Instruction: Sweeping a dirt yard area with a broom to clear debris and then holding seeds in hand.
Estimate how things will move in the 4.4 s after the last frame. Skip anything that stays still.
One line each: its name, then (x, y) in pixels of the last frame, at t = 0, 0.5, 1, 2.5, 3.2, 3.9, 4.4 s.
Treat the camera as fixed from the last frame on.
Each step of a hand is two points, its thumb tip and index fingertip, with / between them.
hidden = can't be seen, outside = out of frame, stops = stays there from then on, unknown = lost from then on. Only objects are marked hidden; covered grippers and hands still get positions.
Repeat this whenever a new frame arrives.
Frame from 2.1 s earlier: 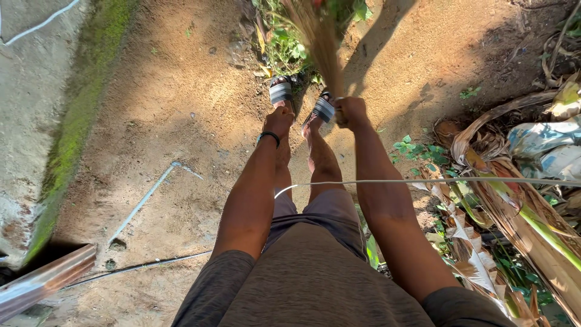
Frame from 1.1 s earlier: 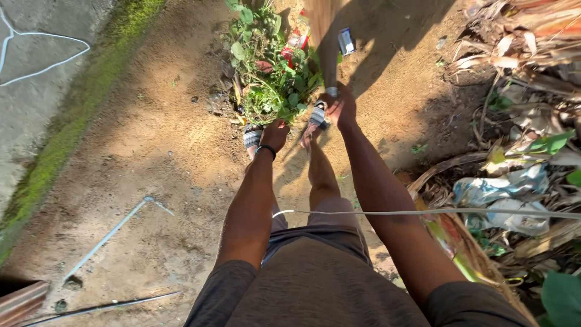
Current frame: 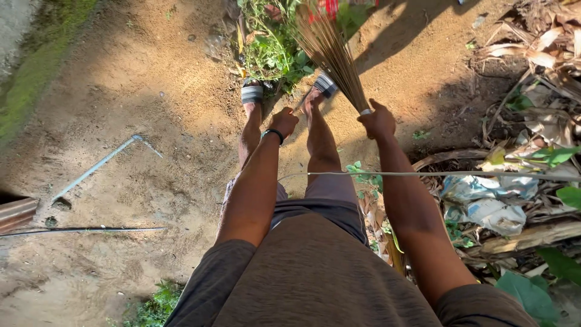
stick broom: (338, 59) (344, 50) (440, 63) outside outside (353, 42) outside
red snack wrapper: (325, 10) hidden hidden hidden hidden hidden outside
left hand: (295, 117)/(292, 110) (299, 113)/(294, 106) (316, 99)/(312, 90) (350, 41)/(345, 35) (386, 47)/(377, 42) (374, 68)/(362, 74) (373, 62)/(367, 65)
right hand: (357, 114)/(368, 94) (351, 103)/(368, 91) (395, 105)/(393, 105) outside (521, 38)/(527, 23) (417, 77)/(409, 63) (415, 36)/(414, 32)

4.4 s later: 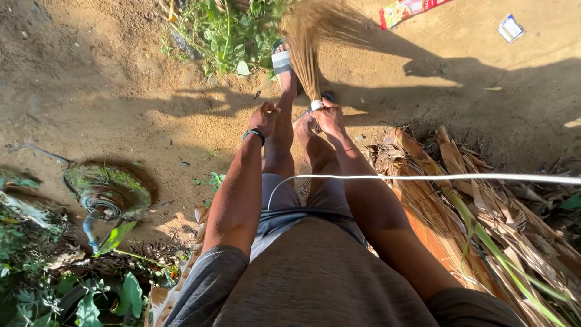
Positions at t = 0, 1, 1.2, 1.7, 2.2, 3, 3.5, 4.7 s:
stick broom: (306, 56) (330, 10) (291, 30) (326, 64) (367, 42) (458, 41) (450, 57) outside
red snack wrapper: (410, 9) (410, 9) (410, 9) (410, 9) (410, 9) (410, 9) outside hidden
left hand: (278, 104)/(274, 102) (268, 70)/(261, 64) (269, 72)/(262, 67) (300, 69)/(293, 62) (336, 66)/(327, 62) (366, 72)/(357, 65) (368, 77)/(359, 70) outside
right hand: (317, 110)/(318, 107) (323, 100)/(333, 82) (297, 102)/(299, 93) (357, 144)/(343, 144) (370, 108)/(369, 99) (438, 116)/(435, 104) (408, 101)/(405, 102) outside

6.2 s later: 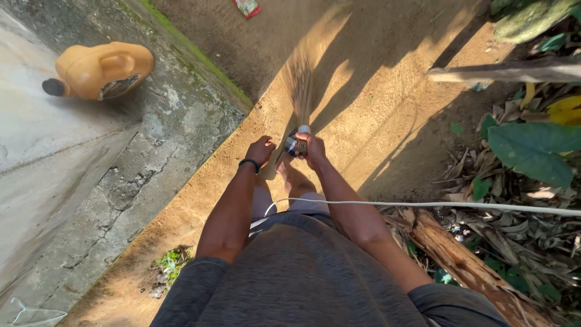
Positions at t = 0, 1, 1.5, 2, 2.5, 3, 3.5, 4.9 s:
stick broom: (300, 102) outside outside outside outside hidden hidden hidden
left hand: (275, 145)/(271, 138) (315, 23)/(307, 10) outside outside outside unknown
right hand: (298, 132)/(297, 137) (321, 25)/(321, 15) outside outside outside unknown

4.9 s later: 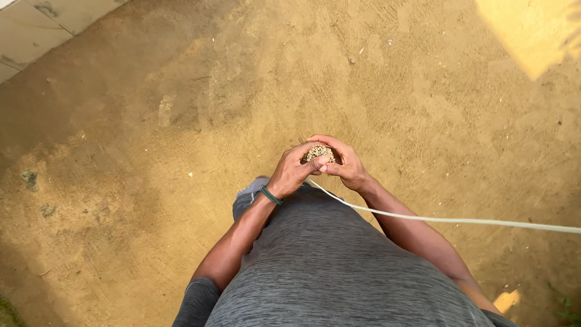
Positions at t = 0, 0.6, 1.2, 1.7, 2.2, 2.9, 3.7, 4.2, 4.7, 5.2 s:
stick broom: (319, 154) (310, 16) outside outside outside outside outside outside outside outside
left hand: (322, 157)/(326, 151) (309, 10)/(316, 22) outside outside outside outside outside outside outside outside
right hand: (323, 168)/(312, 139) (313, 15)/(303, 12) outside outside outside outside outside outside outside outside

